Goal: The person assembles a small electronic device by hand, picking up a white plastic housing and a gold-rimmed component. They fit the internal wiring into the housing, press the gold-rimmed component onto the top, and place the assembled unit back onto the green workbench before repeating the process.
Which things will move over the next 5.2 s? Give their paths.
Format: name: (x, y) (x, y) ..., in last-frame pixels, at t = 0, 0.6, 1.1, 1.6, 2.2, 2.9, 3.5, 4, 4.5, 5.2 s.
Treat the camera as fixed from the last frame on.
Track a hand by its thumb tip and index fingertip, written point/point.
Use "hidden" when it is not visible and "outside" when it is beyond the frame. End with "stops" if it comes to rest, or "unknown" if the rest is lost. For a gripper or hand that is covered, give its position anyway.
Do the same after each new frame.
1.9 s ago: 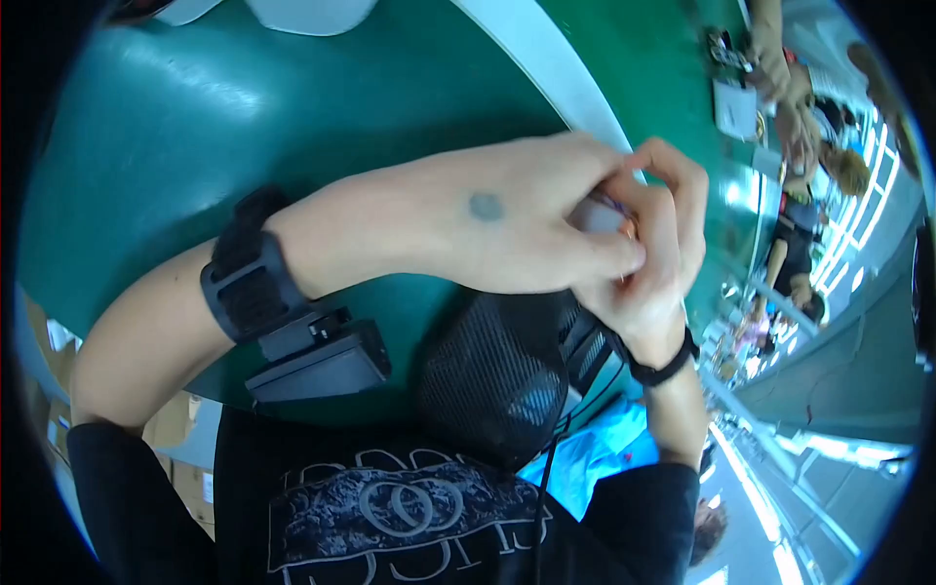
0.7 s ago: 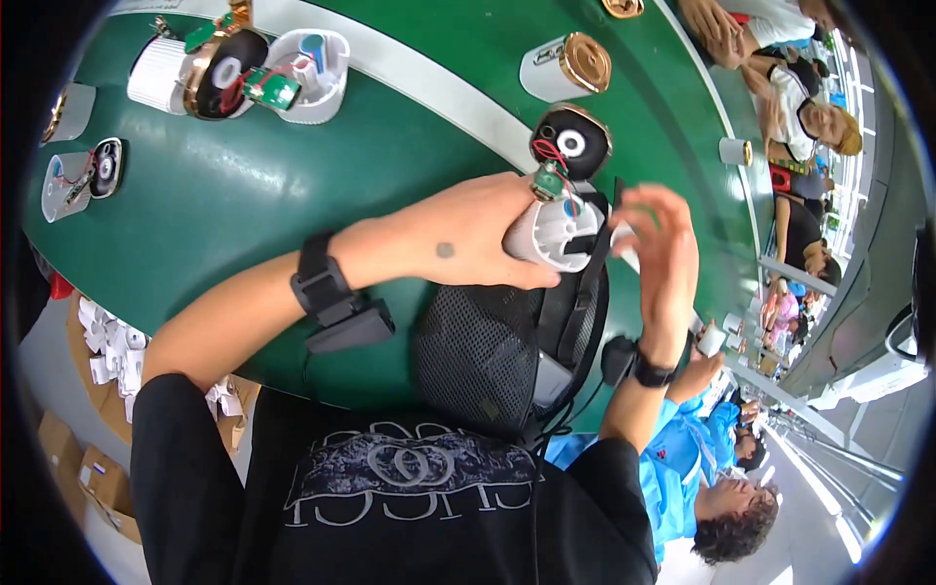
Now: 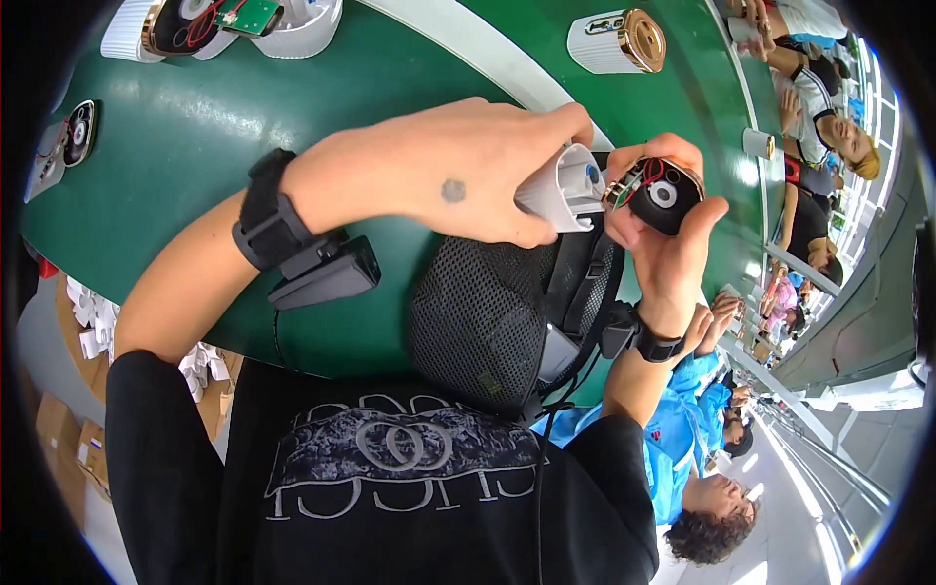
white ribbed plastic housing: (563, 189) (584, 138) (588, 183) (573, 203) (562, 203) (564, 204) (544, 191) (536, 192) (534, 190) (583, 174)
gold-rimmed speaker cap: (660, 193) (655, 193) (646, 225) (631, 215) (604, 218) (612, 207) (625, 190) (621, 178) (584, 207) (629, 178)
left hand: (534, 238)/(572, 153) (560, 177)/(583, 94) (593, 205)/(638, 149) (577, 204)/(584, 181) (567, 231)/(567, 180) (567, 242)/(580, 159) (568, 219)/(537, 179) (564, 210)/(520, 178) (550, 218)/(508, 178) (575, 208)/(581, 152)
right hand: (731, 202)/(648, 142) (716, 178)/(649, 136) (688, 197)/(639, 161) (622, 236)/(629, 152) (570, 240)/(595, 162) (617, 231)/(609, 157) (617, 202)/(628, 144) (611, 182)/(630, 139) (541, 201)/(573, 146) (585, 161)/(610, 135)

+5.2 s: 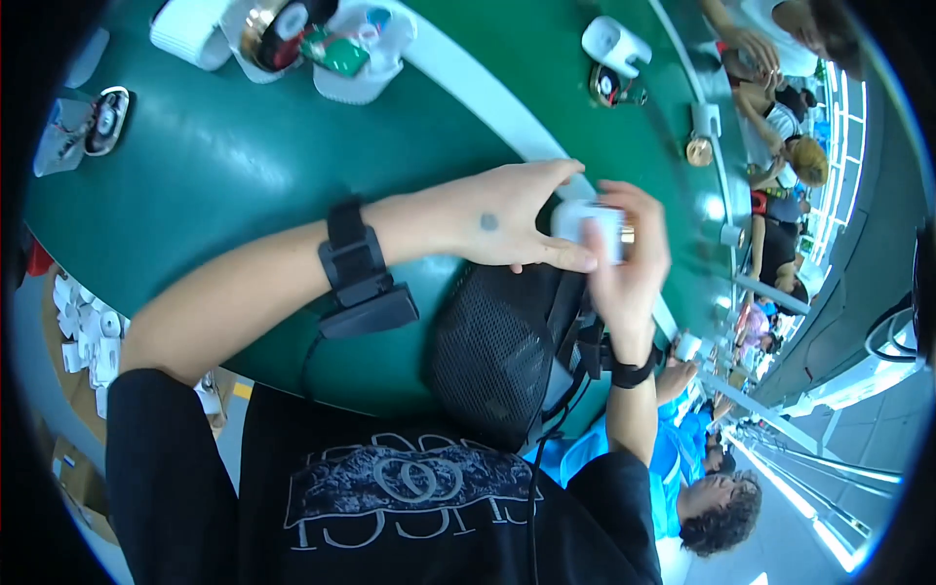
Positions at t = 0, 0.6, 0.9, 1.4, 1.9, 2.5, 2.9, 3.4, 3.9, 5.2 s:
white ribbed plastic housing: (588, 231) (623, 210) (642, 198) (674, 178) (674, 178) hidden hidden hidden hidden hidden
gold-rimmed speaker cap: (626, 234) (656, 214) (671, 204) (697, 186) (697, 186) hidden hidden hidden hidden hidden
white ribbed plastic housing: (614, 44) (614, 44) (614, 44) (573, 205) (570, 209) (569, 192) (559, 189) (555, 176) (573, 188) (572, 192)
gold-rimmed speaker cap: (607, 83) (620, 98) (621, 122) (628, 223) (638, 208) (634, 199) (643, 230) (642, 220) (652, 204) (633, 194)
left hand: (580, 261)/(583, 209) (563, 188)/(582, 147) (562, 168)/(595, 112) (566, 235)/(593, 170) (562, 241)/(590, 167) (572, 226)/(593, 164) (571, 235)/(578, 164) (575, 220)/(565, 144) (575, 228)/(588, 156) (578, 215)/(603, 160)
right hand: (586, 218)/(609, 195) (624, 107)/(653, 112) (625, 119)/(638, 117) (627, 212)/(620, 169) (632, 203)/(623, 167) (636, 196)/(632, 152) (655, 213)/(653, 179) (642, 227)/(656, 191) (667, 209)/(677, 177) (615, 203)/(618, 156)

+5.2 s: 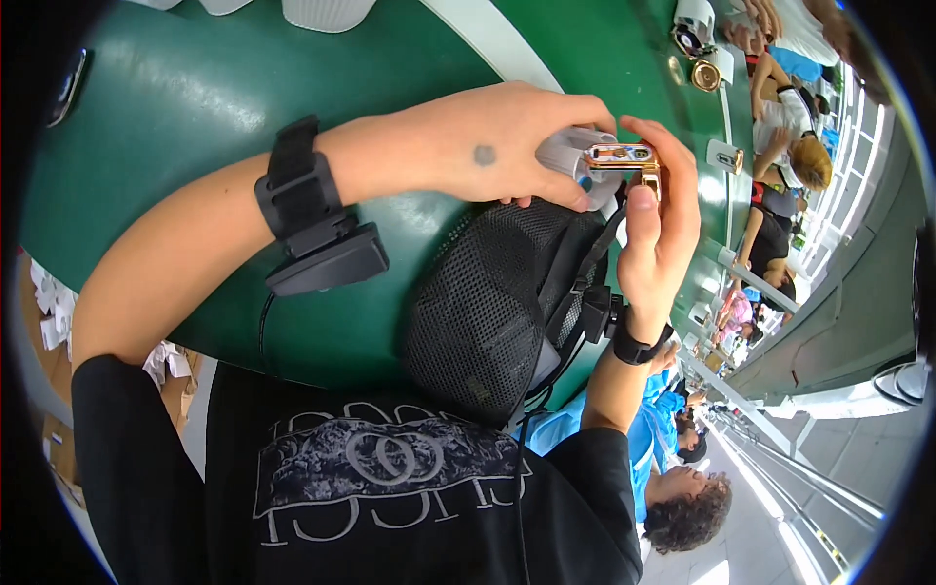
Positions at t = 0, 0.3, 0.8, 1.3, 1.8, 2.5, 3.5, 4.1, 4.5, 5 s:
white ribbed plastic housing: (578, 164) (577, 163) (576, 140) (592, 88) (562, 44) (548, 88) (545, 97) (543, 99) stops
gold-rimmed speaker cap: (645, 173) (644, 168) (611, 194) (644, 147) (648, 62) (608, 71) (625, 96) (632, 102) (598, 89) (610, 76)
left hand: (577, 188)/(609, 130) (568, 199)/(604, 139) (563, 184)/(598, 110) (578, 120)/(618, 60) (560, 80)/(577, 55) (557, 93)/(564, 42) (548, 95)/(554, 60) (550, 118)/(553, 69) (542, 145)/(550, 68) (566, 126)/(565, 65)
right hand: (621, 179)/(628, 127) (624, 172)/(639, 120) (639, 177)/(636, 156) (656, 156)/(662, 143) (660, 89)/(667, 47) (629, 64)/(637, 80) (612, 84)/(607, 49) (629, 91)/(623, 59) (593, 92)/(588, 48) (594, 81)/(594, 37)

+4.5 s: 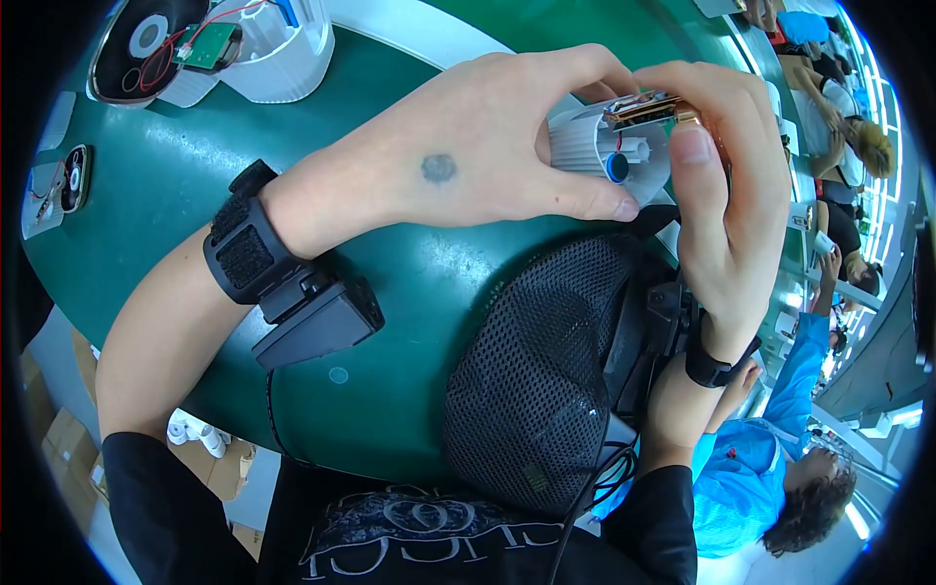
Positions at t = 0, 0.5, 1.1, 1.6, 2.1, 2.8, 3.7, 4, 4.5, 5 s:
white ribbed plastic housing: (607, 149) (612, 149) (614, 153) (637, 143) (624, 135) (626, 141) (614, 127) (601, 143) (670, 16) (720, 150)
gold-rimmed speaker cap: (687, 124) (708, 102) (707, 108) (732, 108) (731, 95) (716, 117) (657, 157) (683, 91) (706, 13) (674, 22)
left hand: (625, 216)/(615, 106) (656, 186)/(633, 99) (660, 190)/(638, 101) (637, 215)/(617, 120) (618, 162)/(604, 94) (624, 212)/(600, 120) (652, 174)/(642, 129) (663, 148)/(615, 114) (592, 80)/outside (431, 205)/(431, 130)
right hand: (685, 130)/(658, 67) (680, 113)/(661, 51) (691, 130)/(667, 62) (716, 128)/(682, 57) (701, 113)/(683, 52) (669, 137)/(659, 60) (614, 160)/(633, 80) (586, 168)/(610, 94) (637, 6)/outside (690, 30)/(751, 25)

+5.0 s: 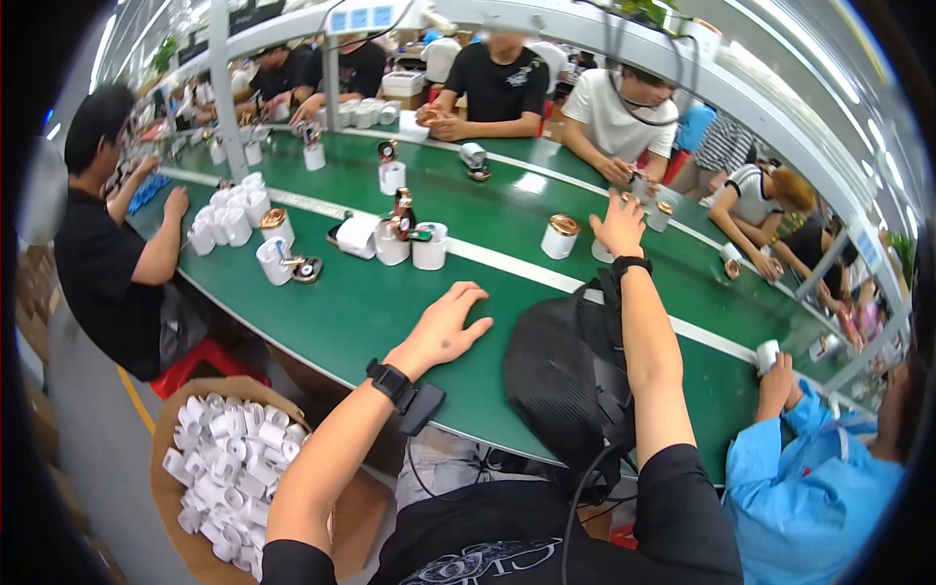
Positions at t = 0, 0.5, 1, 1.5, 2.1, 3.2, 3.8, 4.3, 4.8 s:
white ribbed plastic housing: (603, 250) (608, 237) hidden hidden (542, 234) (531, 282) stops
gold-rimmed speaker cap: hidden hidden hidden hidden (554, 209) (552, 249) (552, 245) (559, 260) (564, 252)
left hand: (488, 321)/(483, 294) (496, 266)/(492, 250) (561, 187)/(551, 134) (546, 136)/(524, 118) (552, 223)/(530, 207) (546, 293)/(541, 262) stops
right hand: (583, 224)/(607, 195) (590, 238)/(615, 213) (549, 157)/(567, 133) (538, 122)/(553, 149) (552, 211)/(545, 214) (550, 259)/(544, 245) (553, 256)/(545, 241) (565, 263)/(562, 257) (566, 265)/(562, 239)

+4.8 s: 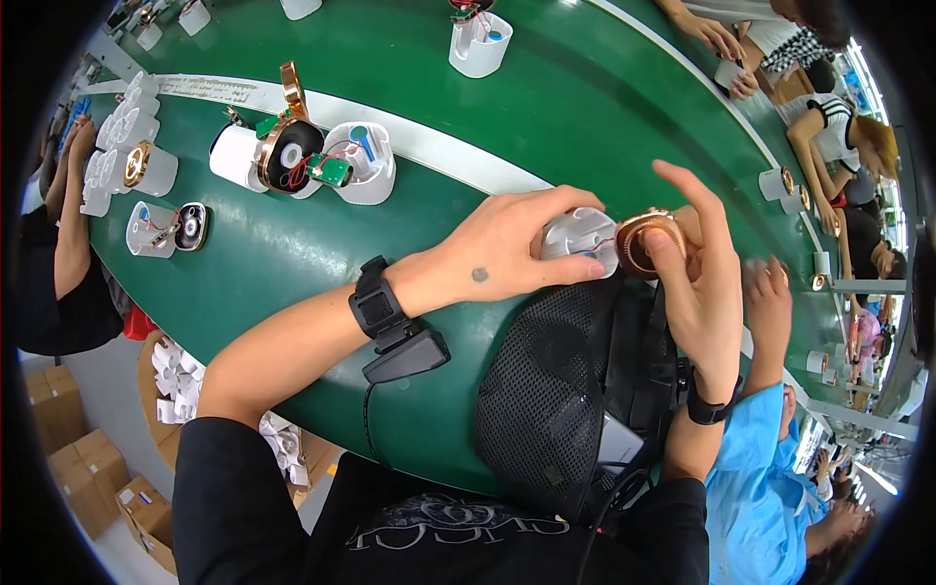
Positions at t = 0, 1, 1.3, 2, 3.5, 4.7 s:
white ribbed plastic housing: (579, 243) (588, 249) (582, 249) (582, 249) (613, 244) (620, 244)
gold-rimmed speaker cap: (649, 243) (633, 225) (623, 230) (624, 243) (641, 229) (649, 228)
left hand: (589, 275)/(594, 212) (597, 270)/(600, 230) (595, 273)/(589, 230) (586, 278)/(611, 209) (607, 272)/(601, 228) (596, 273)/(606, 224)
right hand: (641, 250)/(652, 194) (623, 226)/(606, 186) (618, 236)/(602, 192) (602, 262)/(596, 206) (607, 274)/(624, 189) (621, 259)/(648, 187)

